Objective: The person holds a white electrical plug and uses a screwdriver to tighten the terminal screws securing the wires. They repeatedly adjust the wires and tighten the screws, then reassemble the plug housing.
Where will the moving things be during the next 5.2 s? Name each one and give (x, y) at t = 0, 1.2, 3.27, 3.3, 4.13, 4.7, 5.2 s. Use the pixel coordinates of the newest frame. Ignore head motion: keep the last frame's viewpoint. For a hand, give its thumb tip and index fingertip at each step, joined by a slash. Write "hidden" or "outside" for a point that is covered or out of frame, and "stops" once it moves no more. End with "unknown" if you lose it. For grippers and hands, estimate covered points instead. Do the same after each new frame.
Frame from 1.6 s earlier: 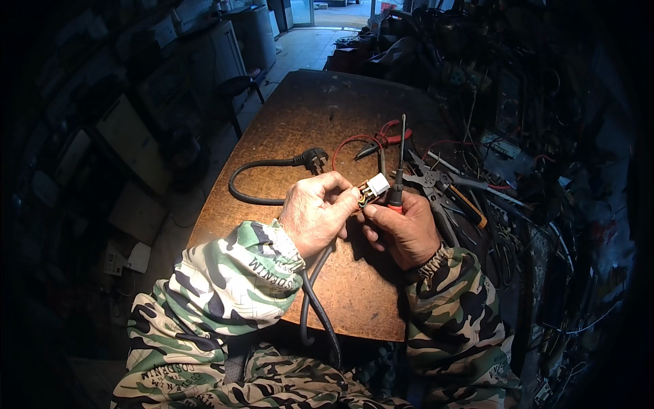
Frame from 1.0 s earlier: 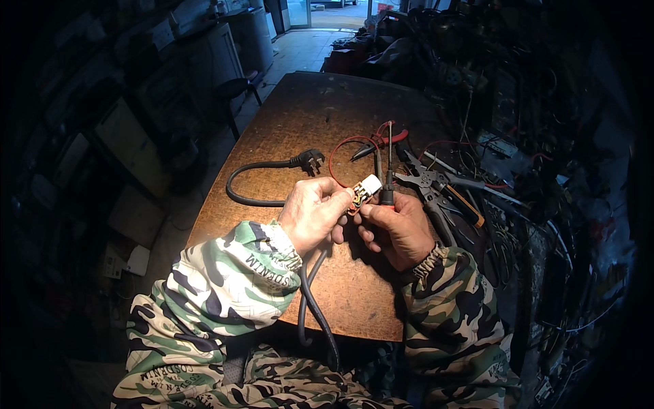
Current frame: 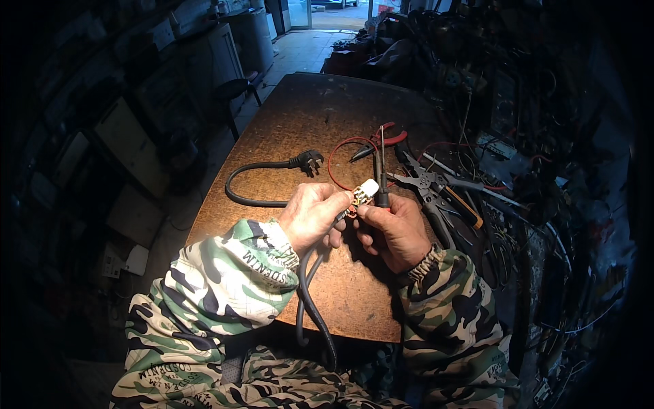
white and brown plug on black power cord: (362, 194) (363, 195) (366, 191) (366, 191) (372, 191) (361, 189) (335, 156)
red and black screwdriver: (383, 186) (389, 186) (393, 181) (393, 182) (402, 176) (393, 172) (383, 181)
left hand: (352, 192)/(348, 211) (354, 208)/(347, 202) (353, 218)/(352, 220) (353, 218)/(352, 220) (356, 221)/(353, 203) (359, 216)/(351, 182) (332, 170)/(349, 166)
right hand: (363, 208)/(360, 209) (361, 210)/(357, 206) (370, 203)/(368, 201) (370, 203)/(368, 200) (384, 188)/(377, 194) (387, 182)/(378, 196) (391, 205)/(393, 185)

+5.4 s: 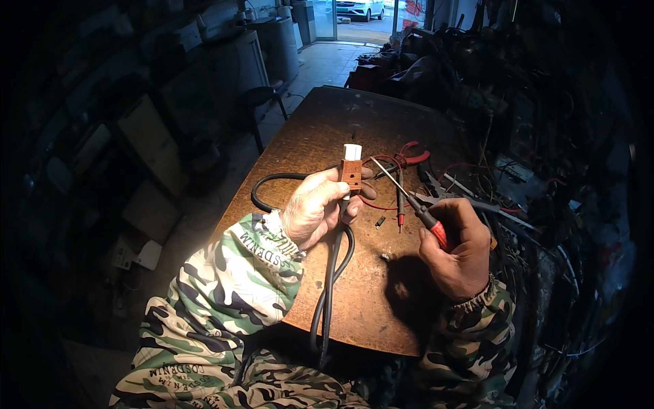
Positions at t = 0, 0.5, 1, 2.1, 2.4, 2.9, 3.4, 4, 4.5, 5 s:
red and black screwdriver: (417, 207) (413, 220) (408, 213) (412, 216) (413, 216) (423, 213) stops
left hand: (347, 183)/(367, 173) (353, 181)/(366, 174) (354, 186)/(356, 174) (355, 187)/(357, 188) (357, 190)/(358, 190) (347, 172)/(364, 178) (346, 174)/(366, 182) (344, 172)/(363, 175) stops
right hand: (426, 229)/(432, 209) (430, 237)/(431, 218) (426, 230)/(434, 218) (428, 223)/(431, 224) (430, 224)/(430, 223) (440, 220)/(443, 215) (439, 223)/(443, 215) (439, 215)/(436, 220) (440, 214)/(438, 227) (442, 215)/(438, 227)

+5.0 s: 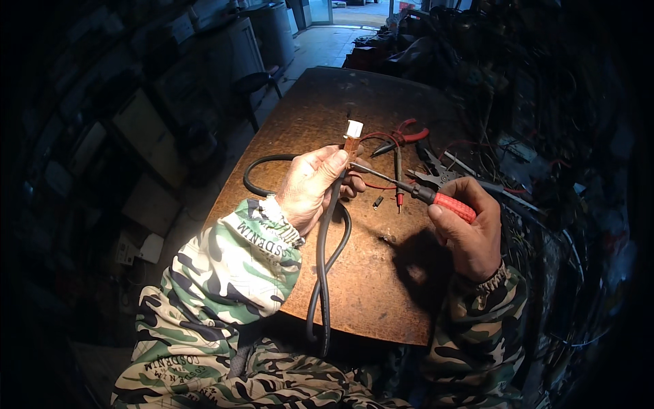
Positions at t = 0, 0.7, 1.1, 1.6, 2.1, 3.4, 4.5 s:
white and brown plug on black power cord: (352, 143) (352, 147) (351, 143) (351, 145) (354, 146) (350, 144) (384, 194)
red and black screwdriver: (419, 192) (417, 200) (419, 195) (418, 196) (418, 198) (423, 191) (424, 168)
left hand: (341, 151)/(358, 153) (345, 155)/(359, 156) (342, 153)/(359, 151) (341, 154)/(359, 152) (342, 154)/(361, 152) (343, 151)/(359, 152) (376, 210)/(373, 174)
right hand: (441, 193)/(437, 206) (441, 194)/(432, 216) (440, 190)/(436, 210) (438, 195)/(433, 211) (440, 194)/(436, 215) (447, 194)/(444, 202) (423, 194)/(417, 182)

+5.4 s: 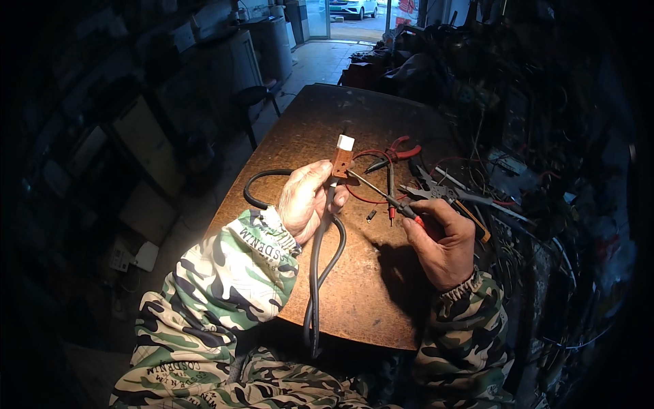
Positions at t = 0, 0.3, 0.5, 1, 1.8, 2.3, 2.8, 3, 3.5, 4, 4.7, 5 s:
white and brown plug on black power cord: (342, 157) (349, 161) (349, 160) (354, 165) (362, 173) (387, 216) (392, 213) (392, 212) (388, 214) stops
red and black screwdriver: (402, 208) (403, 208) (399, 211) (393, 219) (421, 196) (414, 193) (420, 191) (420, 191) (417, 190) (415, 190) (407, 196) (408, 196)
left hand: (324, 160)/(348, 165) (339, 163)/(351, 174) (345, 169)/(352, 175) (350, 177)/(357, 176) (365, 196)/(352, 172) (378, 237)/(374, 209) (377, 225)/(375, 209) (376, 224)/(375, 211) (375, 222)/(375, 215) (372, 213)/(373, 213) (371, 217)/(374, 219) (370, 218)/(375, 220)
right hand: (409, 221)/(412, 211) (415, 223)/(418, 208) (410, 222)/(413, 212) (400, 231)/(407, 214) (425, 208)/(424, 215) (404, 207)/(400, 214) (409, 206)/(404, 210) (409, 208)/(403, 210) (404, 209)/(397, 208) (401, 209)/(395, 210) (393, 216)/(389, 214) (394, 216)/(388, 214)

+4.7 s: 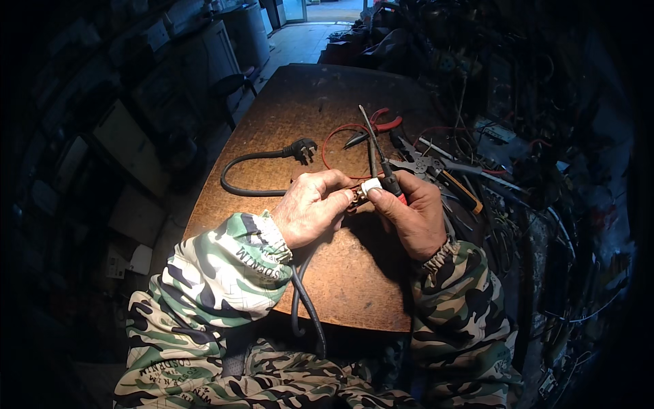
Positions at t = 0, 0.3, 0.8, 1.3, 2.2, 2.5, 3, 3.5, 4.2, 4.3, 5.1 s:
left hand: (350, 194)/(355, 196) (350, 195)/(355, 197) (356, 200)/(357, 199) (355, 205)/(353, 195) (354, 201)/(353, 193) (355, 202)/(355, 191) (353, 196)/(351, 184) (350, 194)/(351, 191) (356, 203)/(350, 190) (356, 205)/(350, 192) (360, 208)/(351, 191)
right hand: (373, 191)/(370, 190) (374, 190)/(369, 189) (380, 187)/(370, 186) (380, 193)/(369, 187) (383, 201)/(371, 184) (384, 200)/(374, 181) (383, 195)/(370, 187) (380, 190)/(369, 189) (383, 193)/(371, 186) stops

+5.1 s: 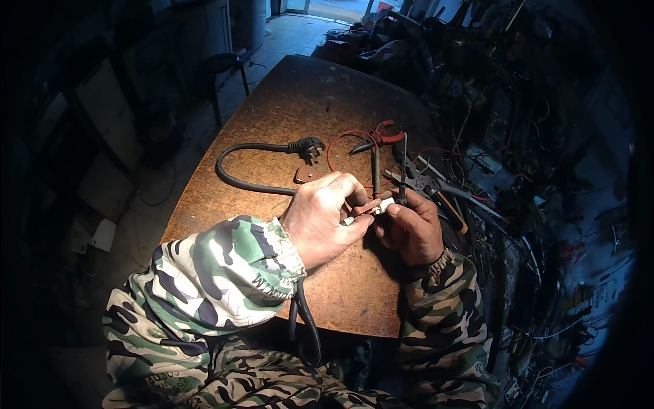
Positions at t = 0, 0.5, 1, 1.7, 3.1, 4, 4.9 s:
white and brown plug on black power cord: (373, 207) (373, 205) (367, 208) (364, 208) (359, 213) (361, 210) (308, 124)
left hand: (366, 217)/(360, 200) (364, 213)/(359, 203) (361, 209)/(356, 204) (358, 204)/(355, 207) (359, 202)/(363, 221) (357, 229)/(358, 206) (312, 120)/(309, 126)
right hand: (392, 204)/(381, 199) (389, 201)/(377, 205) (389, 198)/(377, 204) (388, 199)/(377, 201) (383, 196)/(371, 203) (383, 198)/(374, 203) (408, 210)/(416, 203)

